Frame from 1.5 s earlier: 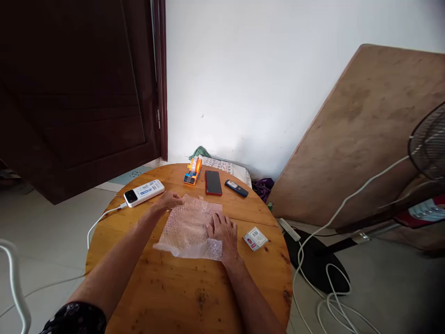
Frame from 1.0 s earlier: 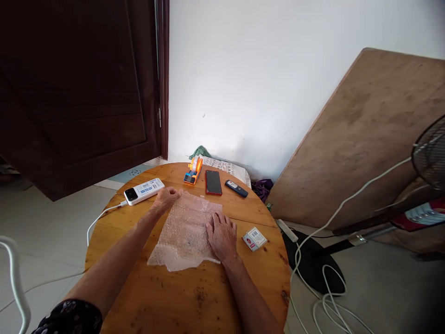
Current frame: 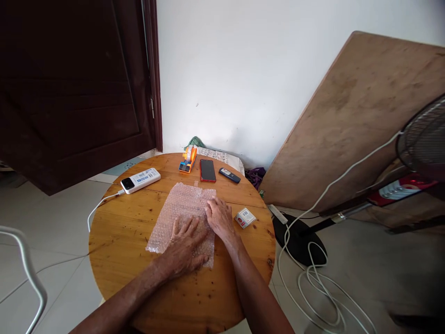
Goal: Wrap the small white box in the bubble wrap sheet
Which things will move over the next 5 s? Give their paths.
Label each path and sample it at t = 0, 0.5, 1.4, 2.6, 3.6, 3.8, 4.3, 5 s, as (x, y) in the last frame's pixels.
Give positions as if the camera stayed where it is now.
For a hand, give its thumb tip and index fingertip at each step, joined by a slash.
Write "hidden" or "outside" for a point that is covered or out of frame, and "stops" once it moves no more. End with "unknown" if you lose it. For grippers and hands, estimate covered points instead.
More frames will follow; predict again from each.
small white box: (245, 218) (243, 218) (191, 218) stops
bubble wrap sheet: (184, 223) (185, 223) (188, 222) (189, 223) (187, 221) (187, 215) (192, 209) (190, 209)
left hand: (206, 259)/(210, 229) (207, 260)/(208, 233) (183, 246)/(181, 233) (179, 246)/(178, 238) (168, 246)/(171, 251) (170, 233)/(174, 238) (180, 211)/(181, 206) (187, 214)/(185, 217)
right hand: (209, 206)/(206, 203) (243, 220)/(245, 214) (196, 211)/(193, 214) (193, 225)/(186, 208) (194, 229)/(189, 206) (197, 219)/(194, 204) (199, 217)/(199, 218) (198, 214)/(198, 217)

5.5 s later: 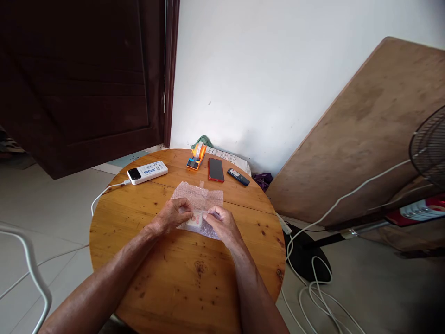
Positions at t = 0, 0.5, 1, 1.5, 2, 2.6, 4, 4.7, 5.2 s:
bubble wrap sheet: (197, 209) (195, 201) (196, 202) (190, 205) (187, 204) (196, 206) (201, 202) (206, 201) (206, 209)
left hand: (190, 213)/(191, 215) (193, 213)/(194, 211) (193, 209)/(194, 210) (168, 205)/(163, 203) (170, 214)/(162, 219) (187, 210)/(180, 215) (188, 209)/(187, 206) (192, 218)/(194, 222) (194, 214)/(194, 214)
right hand: (205, 214)/(207, 219) (197, 219)/(194, 219) (192, 225)/(191, 219) (193, 225)/(187, 212) (193, 224)/(184, 215) (190, 225)/(190, 213) (193, 222)/(185, 216) (207, 224)/(197, 213) (223, 212)/(215, 209)

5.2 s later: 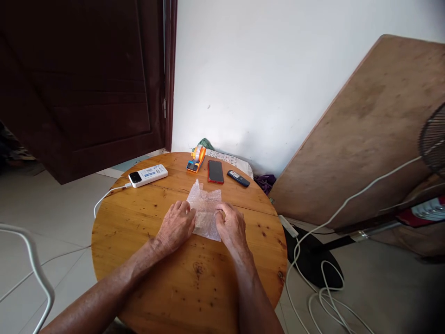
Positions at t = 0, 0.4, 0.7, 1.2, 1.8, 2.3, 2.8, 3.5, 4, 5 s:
bubble wrap sheet: (204, 211) (205, 212) (205, 212) (199, 206) (196, 208) (197, 205) (197, 206) (198, 204) (197, 205) (195, 214)
left hand: (192, 216)/(193, 216) (192, 218)/(196, 216) (193, 218)/(197, 216) (195, 217)/(197, 215) (187, 215)/(196, 206) (192, 220)/(196, 206) (191, 221)/(199, 211) (192, 221)/(198, 214) (192, 221)/(198, 215) (191, 220)/(186, 196)
right hand: (221, 214)/(214, 211) (217, 217)/(224, 208) (212, 223)/(221, 207) (202, 214)/(208, 200) (199, 221)/(199, 205) (203, 218)/(200, 200) (202, 209)/(197, 200) (196, 197)/(200, 198) (196, 193)/(196, 194) (195, 212)/(192, 207)

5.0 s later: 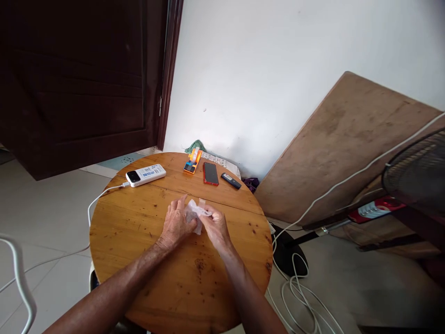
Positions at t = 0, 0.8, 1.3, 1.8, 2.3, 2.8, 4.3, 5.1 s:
bubble wrap sheet: (197, 214) (195, 226) (195, 222) stops
left hand: (192, 219)/(187, 197) (195, 222)/(194, 216) (186, 231)/(198, 211) (196, 225)/(198, 213) (196, 218)/(195, 214) (197, 218)/(196, 208) (192, 213)/(191, 202) (191, 210)/(192, 204)
right hand: (198, 212)/(195, 208) (200, 233)/(192, 218) (201, 226)/(193, 213) (200, 211)/(194, 211) (202, 214)/(198, 212) (200, 212)/(198, 212) (201, 206)/(197, 210) (200, 206)/(196, 209)

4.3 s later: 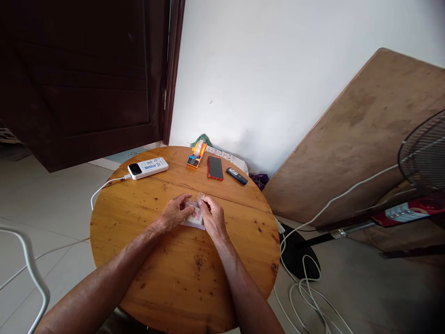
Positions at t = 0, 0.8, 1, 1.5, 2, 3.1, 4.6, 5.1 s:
right hand: (201, 200)/(197, 205) (200, 201)/(197, 204) (200, 200)/(197, 204) (202, 199)/(199, 204) (202, 201)/(198, 205) (202, 211)/(195, 212) (206, 211)/(198, 203) (199, 223)/(199, 198)

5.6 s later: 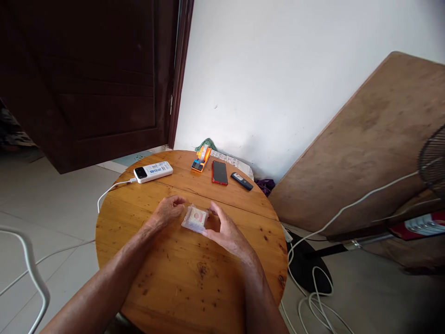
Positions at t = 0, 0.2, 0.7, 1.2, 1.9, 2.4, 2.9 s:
left hand: (183, 208)/(186, 204) (187, 211)/(190, 209) (191, 211)/(192, 211) (187, 214)/(192, 214) (192, 211)/(194, 211) (192, 212)/(194, 210) (199, 211)/(202, 215)
right hand: (206, 231)/(209, 201) (206, 234)/(207, 204) (205, 229)/(205, 205) (202, 228)/(202, 206) (202, 221)/(200, 215) (207, 213)/(202, 219) (207, 212)/(203, 210)

